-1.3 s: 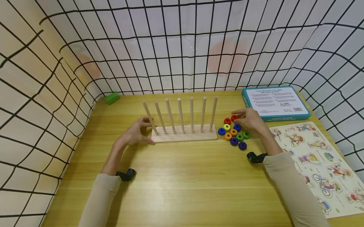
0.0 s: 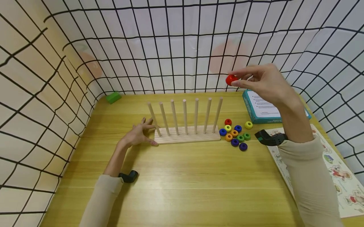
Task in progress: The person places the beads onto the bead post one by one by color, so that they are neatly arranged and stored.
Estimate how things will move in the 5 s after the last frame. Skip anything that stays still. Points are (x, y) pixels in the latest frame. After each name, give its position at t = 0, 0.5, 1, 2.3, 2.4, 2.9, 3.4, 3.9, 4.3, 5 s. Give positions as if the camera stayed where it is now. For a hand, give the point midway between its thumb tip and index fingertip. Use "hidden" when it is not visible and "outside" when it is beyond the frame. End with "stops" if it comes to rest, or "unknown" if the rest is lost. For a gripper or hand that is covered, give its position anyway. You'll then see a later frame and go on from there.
red wooden bead: (231, 80) (186, 88) (158, 96) (160, 135) stops
red wooden bead: (228, 122) (228, 122) (228, 122) (228, 122) (228, 122) (228, 122) (228, 122) (228, 122) (227, 121) (231, 114)
right hand: (234, 81) (188, 88) (159, 97) (155, 100) (163, 96) (230, 92) (235, 113) (231, 120) (230, 121) (234, 114)

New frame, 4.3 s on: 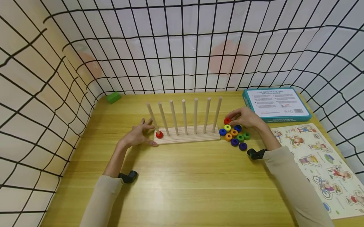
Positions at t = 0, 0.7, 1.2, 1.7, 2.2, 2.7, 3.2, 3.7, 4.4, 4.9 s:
red wooden bead: (227, 120) (231, 113) (231, 91) (196, 83) (162, 92) (149, 100) (148, 104) (158, 132) stops
right hand: (230, 121) (233, 114) (235, 91) (200, 84) (164, 93) (150, 101) (149, 105) (154, 101) (233, 88) (248, 117)

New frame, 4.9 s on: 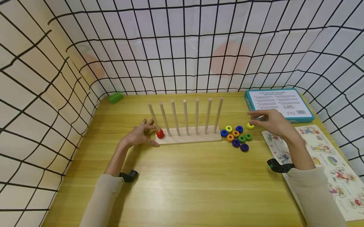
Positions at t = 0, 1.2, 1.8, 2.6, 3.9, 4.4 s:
yellow wooden bead: (250, 126) (250, 127) (249, 114) (216, 84) (160, 104) (161, 107)
right hand: (250, 117) (252, 127) (251, 114) (220, 84) (161, 105) (161, 105)

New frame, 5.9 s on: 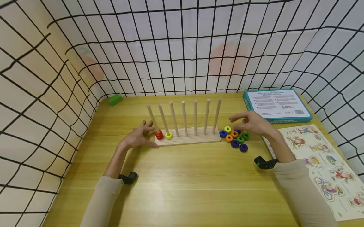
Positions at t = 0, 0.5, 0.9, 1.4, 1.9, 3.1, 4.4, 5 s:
yellow wooden bead: (227, 129) (227, 129) (228, 129) (227, 129) (228, 127) (187, 92) (159, 105) (168, 134)
right hand: (233, 124) (230, 127) (229, 128) (228, 129) (229, 127) (189, 93) (159, 106) (183, 93)

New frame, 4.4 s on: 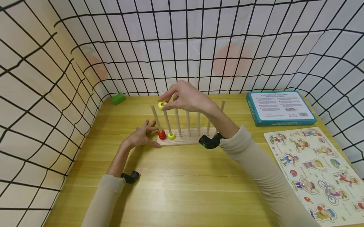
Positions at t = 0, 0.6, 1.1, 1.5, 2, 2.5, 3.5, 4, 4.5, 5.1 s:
yellow wooden bead: (163, 105) (171, 134) stops
blue wooden bead: (241, 131) (241, 131) (241, 131) (241, 131) (241, 131) (242, 130) (218, 90) (178, 97) (174, 103) (175, 103)
right hand: (163, 106) (187, 93) (236, 102) (243, 122) (243, 130) (242, 130) (220, 91) (179, 98) (175, 103) (175, 103)

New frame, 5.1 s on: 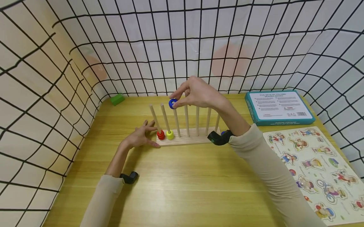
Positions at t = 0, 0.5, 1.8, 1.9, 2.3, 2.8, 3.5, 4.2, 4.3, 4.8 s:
blue wooden bead: (173, 103) (179, 135) stops
blue wooden bead: (224, 134) (224, 134) (224, 134) (224, 134) (226, 134) (226, 134) (238, 103) (195, 90) (187, 94) (174, 101)
right hand: (174, 103) (192, 92) (230, 132) (229, 132) (226, 133) (227, 134) (240, 104) (197, 91) (189, 95) (174, 102)

